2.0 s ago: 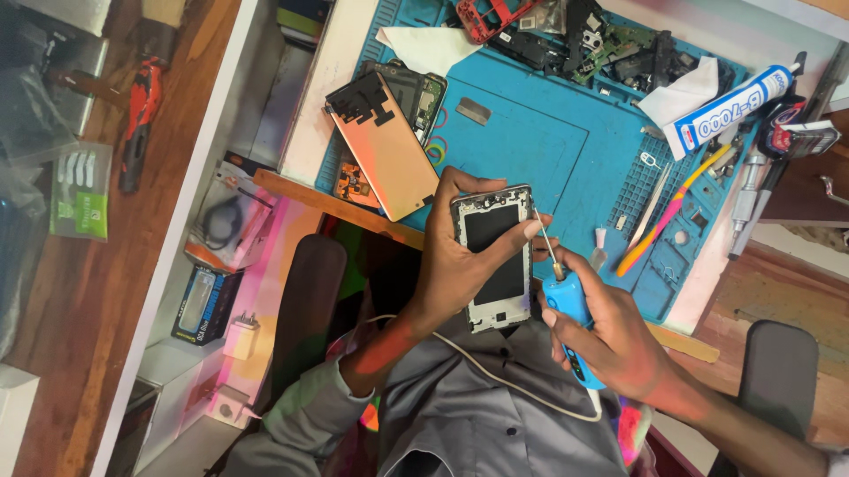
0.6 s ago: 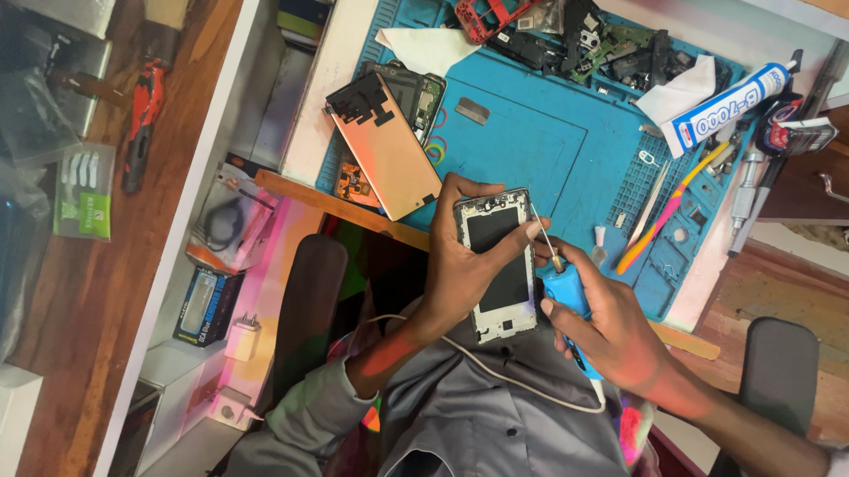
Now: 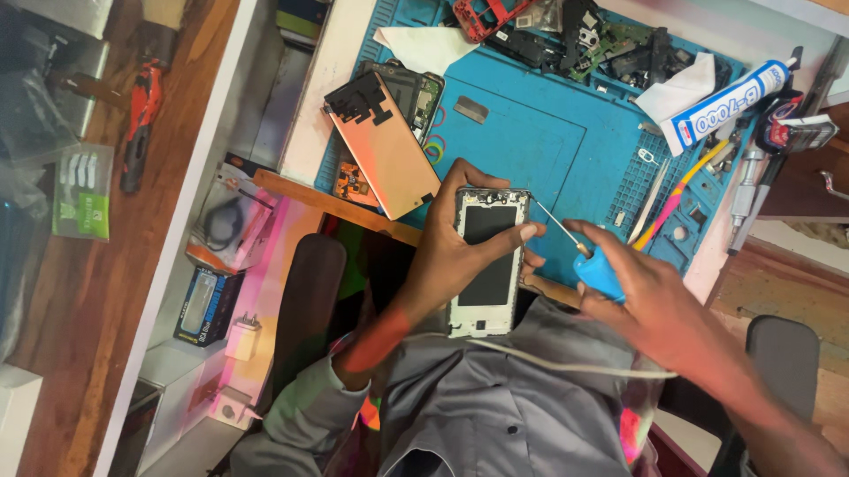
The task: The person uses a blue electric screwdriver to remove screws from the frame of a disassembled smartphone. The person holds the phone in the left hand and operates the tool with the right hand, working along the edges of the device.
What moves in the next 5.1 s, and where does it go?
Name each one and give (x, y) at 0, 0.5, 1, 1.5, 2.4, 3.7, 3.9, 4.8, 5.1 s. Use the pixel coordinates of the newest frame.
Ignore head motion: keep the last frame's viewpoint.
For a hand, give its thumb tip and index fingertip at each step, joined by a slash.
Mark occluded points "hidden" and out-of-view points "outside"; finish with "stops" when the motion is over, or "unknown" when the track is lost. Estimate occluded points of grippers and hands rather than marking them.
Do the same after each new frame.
blue corded electric screwdriver: (604, 278) (610, 264) (612, 264) (609, 261) (586, 282) (565, 310) (567, 308) (572, 296) (598, 278)
left hand: (527, 230)/(499, 196) (529, 235)/(507, 205) (532, 240)/(514, 211) (528, 234)/(507, 204) (521, 215)/(496, 187) (525, 225)/(493, 197) (526, 226)/(491, 200) (523, 223)/(492, 195) (528, 227)/(502, 200)
right hand: (578, 300)/(579, 228) (590, 293)/(592, 214) (591, 290)/(591, 210) (592, 289)/(591, 211) (565, 299)/(561, 223) (540, 308)/(533, 239) (543, 304)/(536, 239) (549, 305)/(543, 239) (572, 300)/(572, 229)

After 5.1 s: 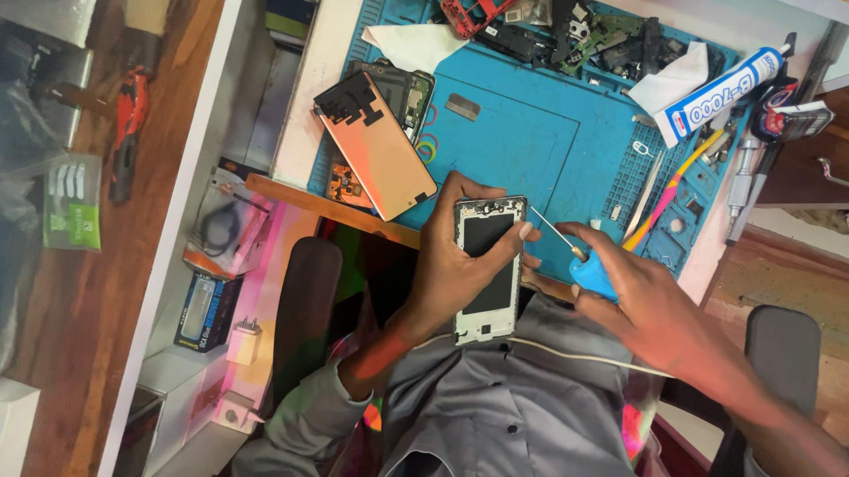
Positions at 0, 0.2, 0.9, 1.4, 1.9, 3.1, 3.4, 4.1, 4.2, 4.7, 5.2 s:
disassembled smartphone frame: (488, 268) (486, 269) (480, 272) (478, 280) (473, 272) (470, 274) (470, 273) (480, 276) stops
blue corded electric screwdriver: (596, 277) (605, 273) (609, 262) (611, 249) (608, 270) (602, 262) (603, 261) (601, 268) (599, 274) (592, 277) (588, 275)
left hand: (523, 227)/(497, 201) (523, 229)/(501, 205) (524, 236)/(501, 209) (530, 248)/(513, 214) (517, 233)/(498, 204) (517, 236)/(501, 208) (518, 236)/(499, 208) (525, 238)/(512, 214) (524, 233)/(511, 208) stops
right hand: (570, 299)/(569, 228) (585, 297)/(580, 225) (585, 292)/(588, 212) (597, 277)/(597, 201) (585, 295)/(578, 219) (581, 295)/(578, 224) (589, 293)/(580, 223) (582, 298)/(574, 231) (578, 297)/(568, 231) (577, 308)/(563, 234) (576, 307)/(564, 237)

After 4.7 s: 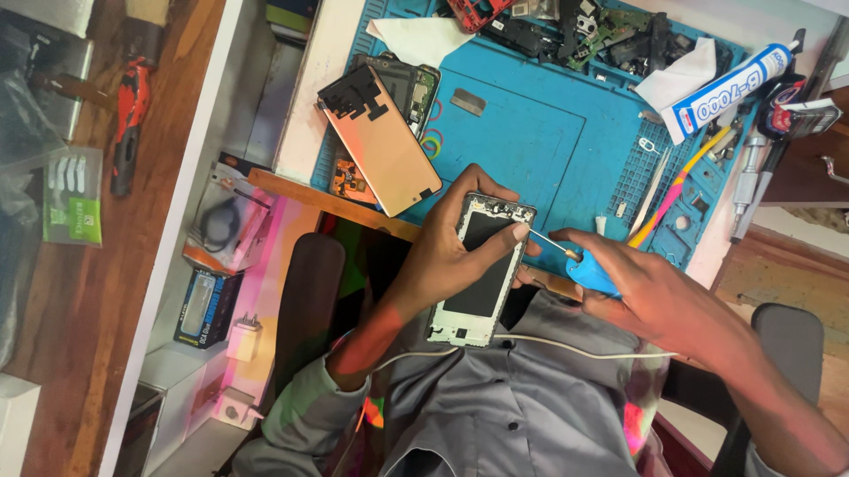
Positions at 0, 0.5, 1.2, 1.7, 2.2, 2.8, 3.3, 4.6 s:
disassembled smartphone frame: (482, 269) (482, 270) (487, 267) (487, 270) (490, 269) (487, 274) (487, 277) (490, 287)
left hand: (524, 229)/(508, 206) (524, 228)/(507, 207) (522, 222)/(504, 203) (527, 225)/(509, 206) (525, 225)/(505, 205) (529, 237)/(517, 214) (534, 246)/(524, 221) (541, 257)/(534, 230)
right hand: (579, 305)/(565, 231) (578, 305)/(567, 234) (572, 302)/(569, 232) (572, 304)/(570, 232) (571, 301)/(569, 233) (575, 304)/(573, 234) (575, 306)/(571, 238) (580, 304)/(583, 238)

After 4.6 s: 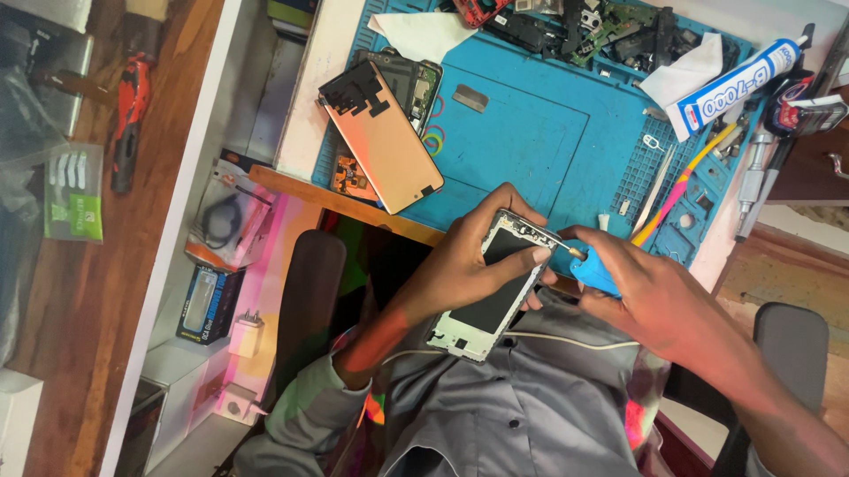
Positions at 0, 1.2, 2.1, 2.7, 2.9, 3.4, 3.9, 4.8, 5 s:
disassembled smartphone frame: (492, 285) (494, 286) (492, 284) (506, 265) stops
left hand: (544, 255)/(537, 228) (547, 257)/(538, 234) (544, 245)/(542, 229) (533, 222)/(532, 193) (528, 223)/(542, 195) stops
right hand: (582, 302)/(586, 236) (581, 302)/(585, 235) (580, 299)/(578, 234) (572, 305)/(563, 235) stops

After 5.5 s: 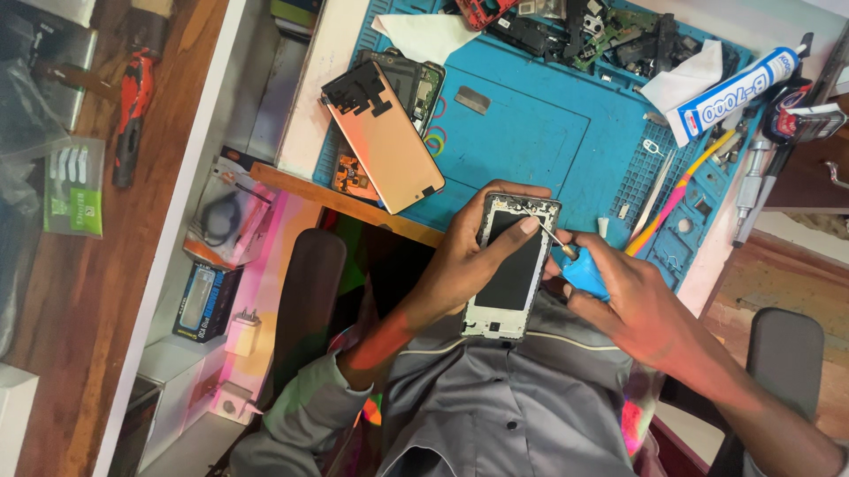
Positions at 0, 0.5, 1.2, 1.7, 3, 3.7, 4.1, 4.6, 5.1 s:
disassembled smartphone frame: (509, 266) (507, 269) (506, 263) (513, 264) (560, 208) (570, 223) stops
blue corded electric screwdriver: (585, 274) (587, 276) (594, 274) (614, 273) (661, 299) (655, 303) (644, 320) (681, 326) (714, 290)
left hand: (535, 221)/(545, 197) (533, 223)/(545, 200) (529, 214)/(533, 192) (538, 213)/(533, 165) (628, 177)/(629, 146) (652, 176)/(672, 181) (601, 154)/(621, 162) (590, 169)/(601, 186) (626, 262)/(628, 236)
right hand: (571, 297)/(565, 240) (571, 303)/(569, 240) (581, 298)/(568, 236) (593, 293)/(573, 235) (654, 240)/(609, 230) (640, 272)/(623, 257) (624, 291)/(608, 264) (675, 284)/(641, 259) (725, 245)/(702, 222)

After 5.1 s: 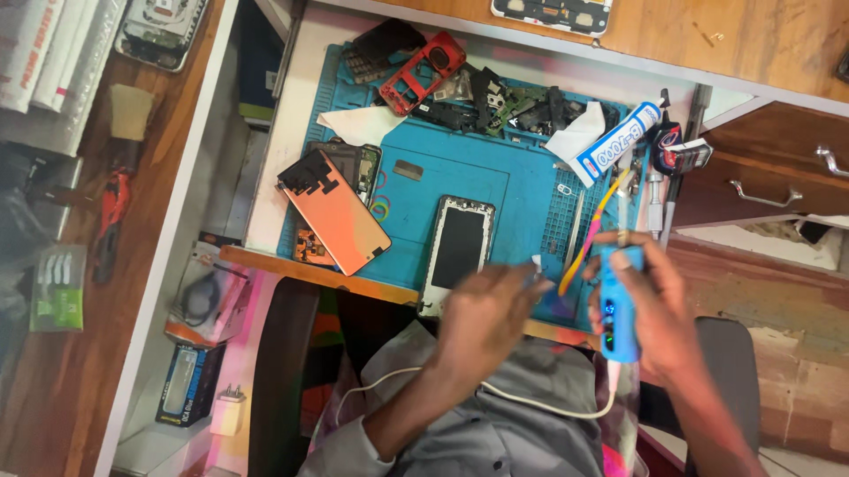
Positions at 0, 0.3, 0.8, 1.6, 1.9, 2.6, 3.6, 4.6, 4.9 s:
disassembled smartphone frame: (458, 256) (461, 259) (452, 259) (438, 261) (440, 264) (442, 267) (435, 283) stops
blue corded electric screwdriver: (618, 301) (565, 314) (558, 308) (535, 304) (528, 306) (526, 307) (567, 324) (522, 305) (521, 305)
left hand: (537, 286)/(536, 263) (486, 255)/(433, 192) (457, 243)/(454, 200) (456, 240)/(466, 198) (458, 242)/(470, 200) (463, 245)/(475, 207) (402, 233)/(487, 218) (453, 252)/(472, 221) (453, 251)/(472, 220)
right hand: (616, 260)/(599, 243) (547, 301)/(542, 246) (535, 309)/(519, 261) (517, 310)/(507, 269) (509, 315)/(502, 275) (507, 315)/(504, 271) (551, 337)/(541, 288) (508, 324)/(507, 269) (505, 321)/(504, 271)

